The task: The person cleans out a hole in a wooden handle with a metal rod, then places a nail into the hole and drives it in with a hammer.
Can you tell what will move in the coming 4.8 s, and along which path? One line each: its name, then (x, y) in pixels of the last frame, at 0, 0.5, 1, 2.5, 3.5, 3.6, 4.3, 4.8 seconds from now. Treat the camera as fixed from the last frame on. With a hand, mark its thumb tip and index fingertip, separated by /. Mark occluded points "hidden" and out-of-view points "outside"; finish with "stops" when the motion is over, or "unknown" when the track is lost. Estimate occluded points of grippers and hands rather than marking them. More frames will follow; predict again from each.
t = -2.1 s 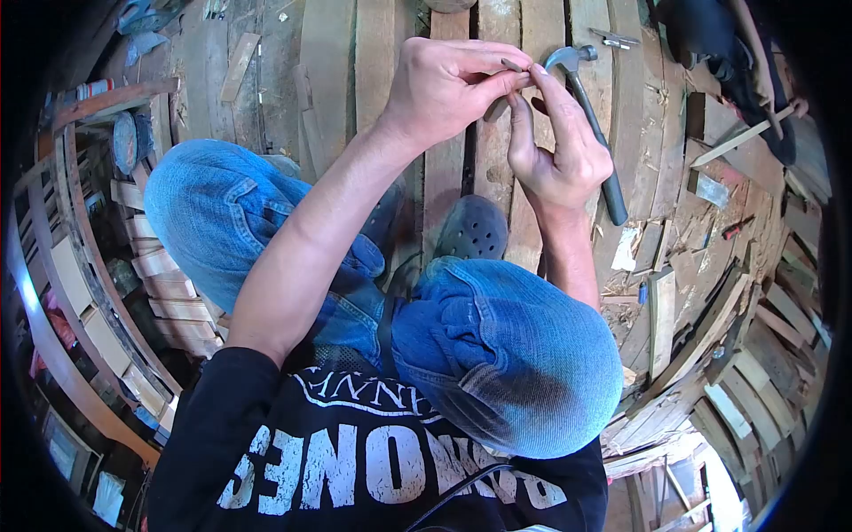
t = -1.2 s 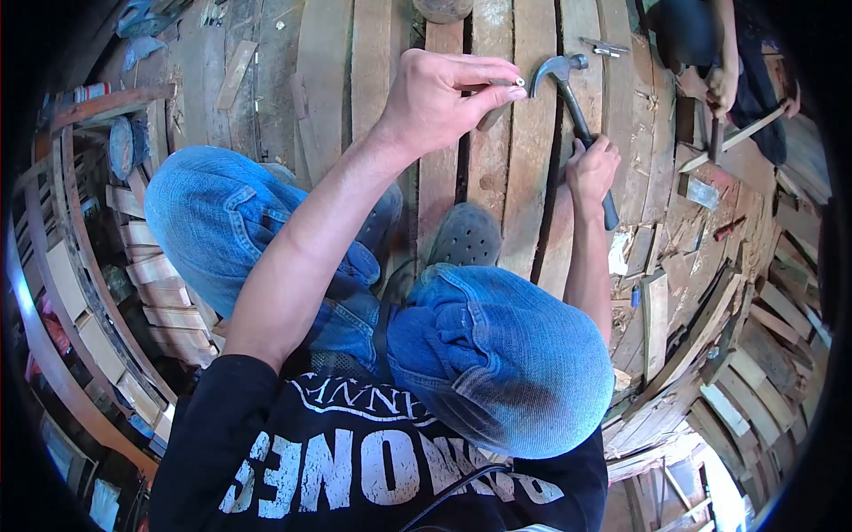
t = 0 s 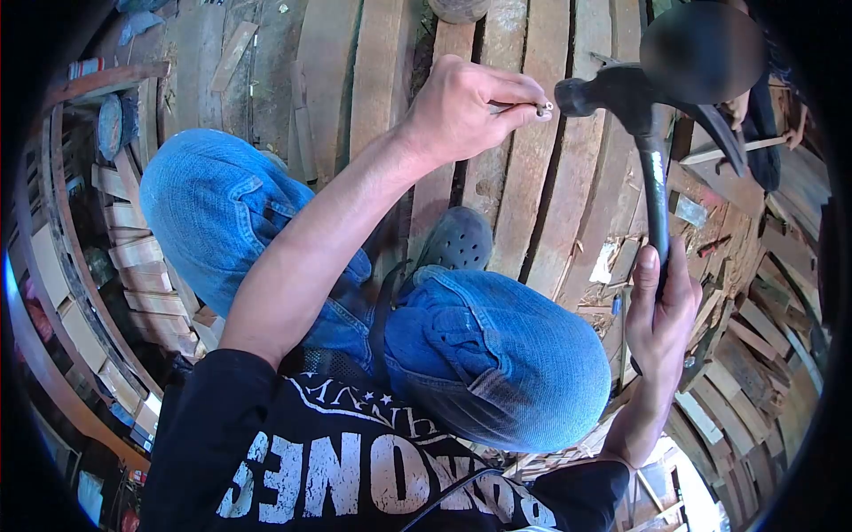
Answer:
claw hammer: (655, 189) (654, 186) (639, 187) (606, 185) (619, 161) (619, 140) (590, 109) (589, 107)
thin metal rod: (511, 105) (513, 104) (511, 102) (500, 75) (504, 86) (505, 88) (513, 71) (520, 53)
left hand: (542, 117)/(544, 101) (541, 117)/(543, 102) (542, 115)/(545, 99) (528, 99)/(533, 89) (537, 109)/(548, 96) (539, 109)/(548, 96) (526, 100)/(530, 88) (530, 91)/(523, 80)
right hand: (644, 246)/(647, 258) (646, 243)/(650, 258) (643, 246)/(648, 262) (594, 212)/(603, 223) (537, 156)/(559, 148) (531, 138)/(551, 130) (504, 110)/(523, 98) (508, 104)/(527, 97)

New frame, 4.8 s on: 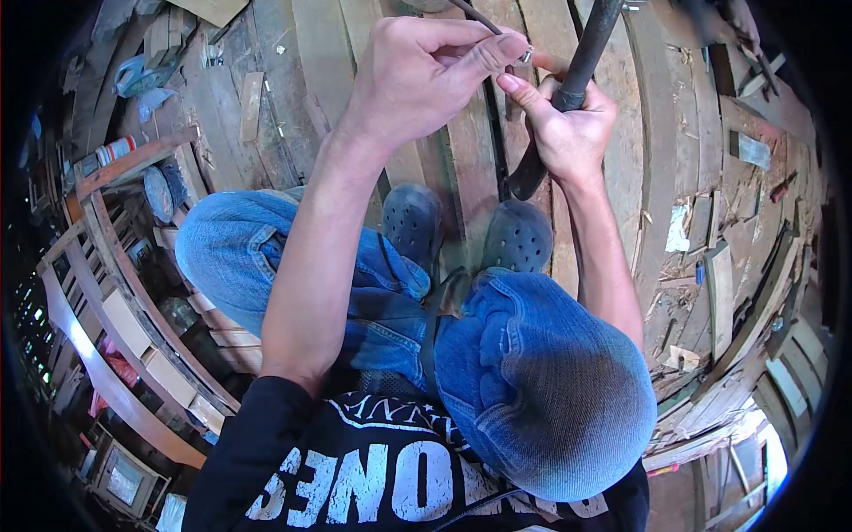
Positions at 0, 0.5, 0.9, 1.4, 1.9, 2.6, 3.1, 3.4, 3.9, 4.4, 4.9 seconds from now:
claw hammer: (590, 53) (586, 49) (587, 45) (587, 46) (597, 56) (603, 52) (685, 158) (687, 158) (680, 162) (676, 161) (696, 167)
thin metal rod: (482, 19) (508, 16) (522, 9) (534, 5) (533, 6) (540, 10) (540, 2) (545, 10) (553, 15) stops
left hand: (510, 58)/(503, 47) (522, 46)/(517, 33) (519, 48)/(509, 43) (525, 37)/(525, 31) (524, 51)/(534, 45) (534, 59)/(541, 50) (531, 57)/(531, 44) (538, 65)/(534, 50) stops
right hand: (501, 80)/(521, 65) (495, 82)/(516, 67) (499, 80)/(519, 65) (497, 86)/(517, 68) (514, 88)/(531, 72) (521, 90)/(537, 74) (691, 218)/(662, 257) (689, 222)/(666, 268) (682, 225)/(665, 277) (677, 225)/(663, 273) (693, 230)/(669, 284)

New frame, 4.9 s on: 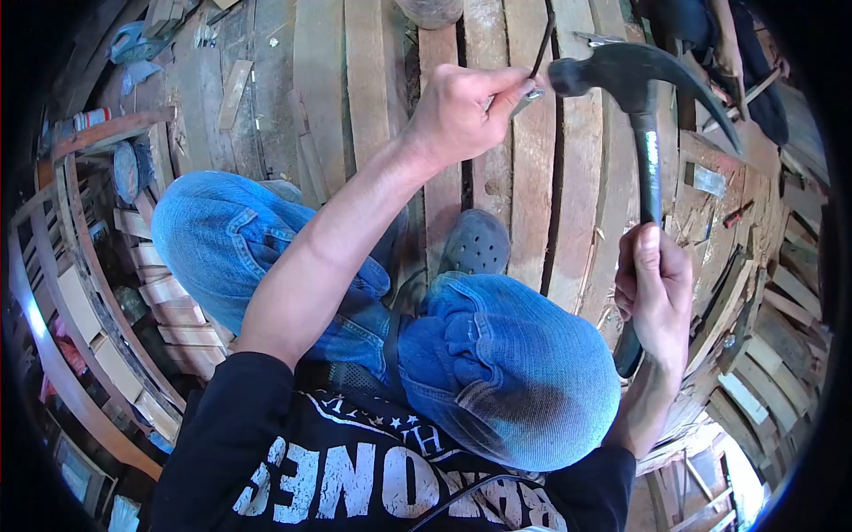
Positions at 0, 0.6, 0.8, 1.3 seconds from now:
claw hammer: (648, 173) (636, 175) (666, 178) (625, 100)
right hand: (644, 221)/(624, 270) (629, 227)/(616, 269) (630, 224)/(617, 252) (551, 109)/(558, 95)

